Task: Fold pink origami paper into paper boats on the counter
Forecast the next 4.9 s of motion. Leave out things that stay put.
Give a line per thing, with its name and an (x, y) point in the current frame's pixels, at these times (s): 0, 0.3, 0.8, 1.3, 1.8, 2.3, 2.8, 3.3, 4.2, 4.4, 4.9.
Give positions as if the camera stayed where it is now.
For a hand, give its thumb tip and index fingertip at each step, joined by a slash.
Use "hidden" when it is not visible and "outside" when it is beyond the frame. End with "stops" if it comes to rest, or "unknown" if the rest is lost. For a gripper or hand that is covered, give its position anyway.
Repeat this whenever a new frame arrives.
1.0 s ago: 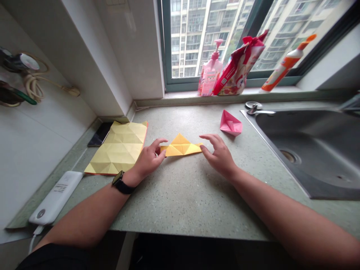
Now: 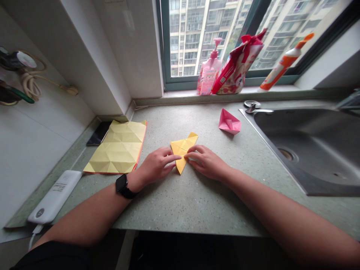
folded golden-yellow origami paper: (182, 150) (182, 151) (174, 149) (172, 150) (173, 150) (173, 149) (172, 149) (172, 149) (172, 150) (177, 153) (181, 150)
left hand: (174, 164)/(181, 161) (177, 165)/(180, 168) (180, 167)/(180, 165) (180, 167)/(183, 163) (180, 167)/(188, 163) (180, 167)/(188, 163) (181, 167)/(187, 165) (181, 166)/(186, 166) (182, 170)/(189, 157) (172, 160)/(179, 150) (163, 156)/(166, 153)
right hand: (190, 161)/(184, 160) (190, 160)/(182, 158) (189, 162)/(188, 164) (190, 159)/(189, 162) (191, 157)/(192, 159) (192, 156)/(192, 158) (190, 158)/(190, 154) (188, 159)/(189, 148) (190, 160)/(185, 160) (191, 160)/(187, 160) (194, 154)/(191, 150)

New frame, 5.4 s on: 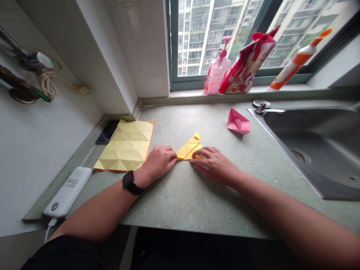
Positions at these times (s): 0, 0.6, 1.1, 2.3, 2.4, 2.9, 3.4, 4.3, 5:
folded golden-yellow origami paper: (191, 149) (188, 143) (187, 143) (186, 144) (186, 144) (189, 147) (188, 159) (188, 160) (191, 148)
left hand: (177, 159)/(176, 161) (182, 158)/(185, 152) (182, 160)/(185, 160) (181, 167)/(180, 169) (181, 167)/(180, 169) (185, 173)/(192, 170) (180, 163)/(183, 158) (181, 154)/(183, 156) (181, 152)/(182, 150)
right hand: (195, 165)/(189, 165) (193, 163)/(186, 160) (193, 165)/(184, 160) (190, 163)/(185, 160) (192, 160)/(188, 158) (196, 158)/(191, 151) (195, 167)/(187, 162) (200, 157)/(188, 155) (181, 163)/(178, 153)

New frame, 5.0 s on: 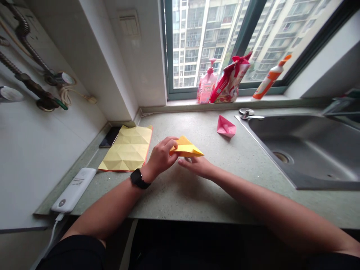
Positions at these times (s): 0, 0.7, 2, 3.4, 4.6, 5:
left hand: (176, 152)/(177, 150) (181, 143)/(183, 136) (179, 140)/(185, 141) (183, 152)/(186, 150) (185, 159)/(184, 145) (184, 157)/(182, 144)
right hand: (176, 161)/(174, 153) (184, 150)/(181, 140) (186, 149)/(180, 140) (191, 146)/(187, 142) (183, 157)/(180, 146) (183, 156)/(181, 146)

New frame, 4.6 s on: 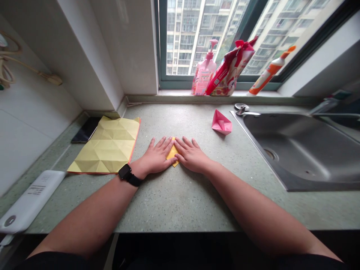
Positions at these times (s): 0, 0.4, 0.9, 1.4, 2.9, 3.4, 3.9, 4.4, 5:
folded golden-yellow origami paper: (174, 153) (173, 152) (173, 152) (173, 153) (173, 162) (174, 163) (174, 162) (174, 161) (179, 159)
left hand: (176, 158)/(175, 142) (175, 155)/(173, 141) (169, 156)/(172, 144) (169, 159)/(173, 159) (165, 153)/(168, 148) (169, 159)/(175, 159) (168, 160)/(174, 161) (166, 160)/(172, 163) (167, 160)/(178, 162)
right hand: (174, 156)/(171, 142) (174, 155)/(172, 142) (175, 154)/(172, 142) (176, 152)/(171, 145) (178, 151)/(178, 152) (179, 149)/(179, 150) (175, 154)/(173, 149) (176, 157)/(178, 138) (183, 146)/(179, 141)

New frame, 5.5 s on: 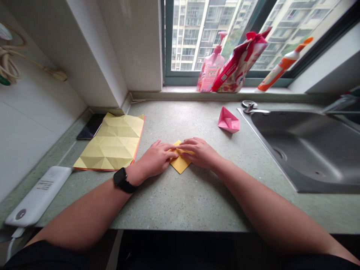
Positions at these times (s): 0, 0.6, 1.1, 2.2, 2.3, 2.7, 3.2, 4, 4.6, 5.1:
folded golden-yellow origami paper: (180, 157) (177, 156) (178, 157) (183, 154) (180, 152) (181, 151) (179, 146) (183, 156) (181, 147) (181, 146)
left hand: (171, 159)/(178, 160) (157, 153)/(161, 158) (173, 165)/(176, 158) (177, 162)/(176, 166) (176, 160)/(176, 163) (179, 161)/(179, 150) (170, 145)/(169, 147) (173, 150)/(177, 140) (169, 145)/(170, 146) (170, 150)/(174, 150)
right hand: (181, 154)/(176, 152) (180, 154)/(176, 153) (182, 153)/(176, 152) (183, 152)/(176, 151) (181, 160)/(174, 152) (187, 150)/(178, 147) (188, 145)/(185, 142) (187, 143)/(182, 139) (196, 137)/(188, 130) (190, 144)/(184, 144)

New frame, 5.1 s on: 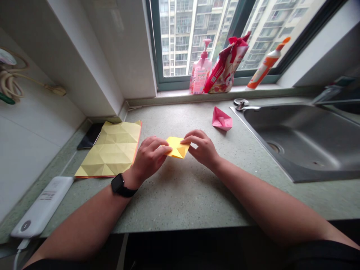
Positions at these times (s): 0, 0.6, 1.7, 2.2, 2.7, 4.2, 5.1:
left hand: (166, 152)/(171, 152) (167, 159)/(173, 154) (169, 154)/(168, 159) (168, 157)/(172, 148) (171, 160)/(179, 160) (181, 171)/(184, 158) (165, 163)/(163, 167)
right hand: (186, 145)/(180, 145) (182, 156)/(177, 154) (180, 152)/(183, 156) (181, 150)/(183, 152) (181, 149)/(182, 150) (184, 154)/(181, 142) (185, 153)/(181, 142)

